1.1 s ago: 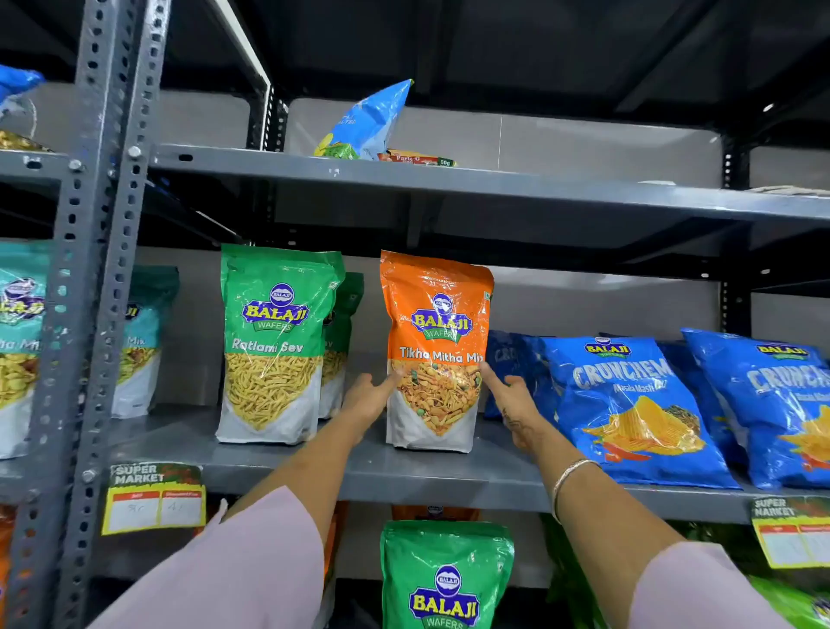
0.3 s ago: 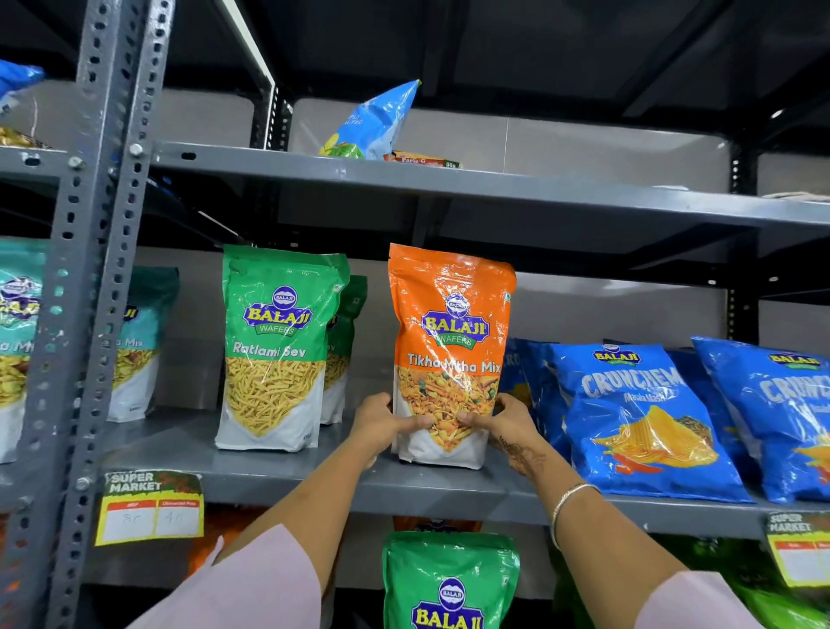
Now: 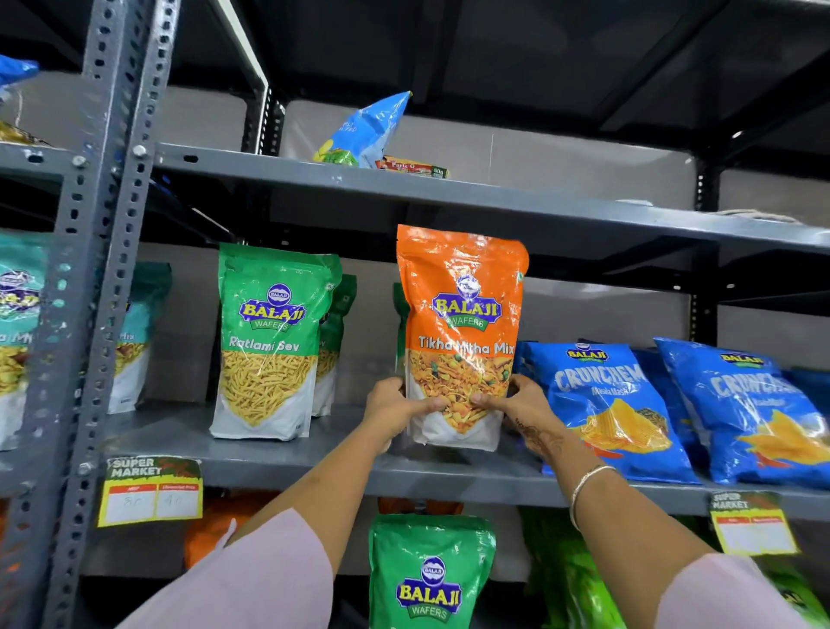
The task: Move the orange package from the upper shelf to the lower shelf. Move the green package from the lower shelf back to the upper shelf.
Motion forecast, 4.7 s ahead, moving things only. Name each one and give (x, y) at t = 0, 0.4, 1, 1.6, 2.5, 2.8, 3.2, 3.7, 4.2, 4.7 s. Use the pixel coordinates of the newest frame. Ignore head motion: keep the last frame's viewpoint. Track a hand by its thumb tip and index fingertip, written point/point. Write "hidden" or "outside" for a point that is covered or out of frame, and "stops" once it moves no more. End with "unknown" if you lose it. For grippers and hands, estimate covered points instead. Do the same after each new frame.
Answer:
orange Tikha Mitha Mix package: (460, 337) (553, 331) (638, 485) outside (545, 621) (548, 607) stops
green Ratlami Sev package: (431, 593) (431, 593) (431, 593) (431, 593) (431, 593) (431, 593) (423, 603) (413, 609) (407, 622) (433, 468)
left hand: (446, 403)/(424, 391) (535, 419)/(504, 401) outside/(575, 571) outside outside outside outside outside outside (415, 562)/(397, 507)
right hand: (465, 397)/(489, 381) (561, 411)/(580, 385) outside/(665, 563) outside outside outside outside outside outside (452, 556)/(458, 531)

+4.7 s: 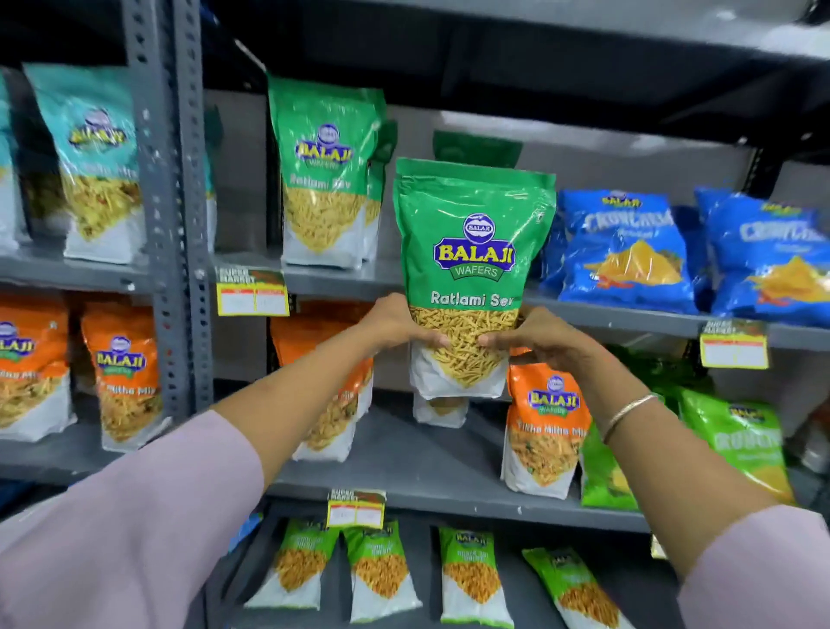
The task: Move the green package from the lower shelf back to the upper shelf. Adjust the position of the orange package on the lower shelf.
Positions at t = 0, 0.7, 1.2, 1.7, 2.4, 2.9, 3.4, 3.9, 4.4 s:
orange Tikha Mitha Mix package: (546, 423) (546, 423) (546, 423) (546, 423) (546, 423) (545, 416) (520, 408) (453, 401) (455, 400)
green Ratlami Sev package: (469, 278) (487, 171) (476, 201) (475, 204) (468, 228) stops
left hand: (452, 343)/(438, 315) (464, 217)/(442, 215) (462, 238)/(448, 233) (465, 231)/(421, 226) (515, 394)/(499, 372) (532, 450)/(511, 434) (506, 443)/(492, 429) (439, 435)/(430, 425) (440, 425)/(422, 414)
right hand: (479, 341)/(486, 327) (485, 224)/(488, 216) (478, 239)/(481, 234) (490, 235)/(520, 226) (578, 419)/(581, 423) (565, 456)/(569, 437) (526, 451)/(536, 432) (459, 441)/(470, 422) (461, 437)/(472, 417)

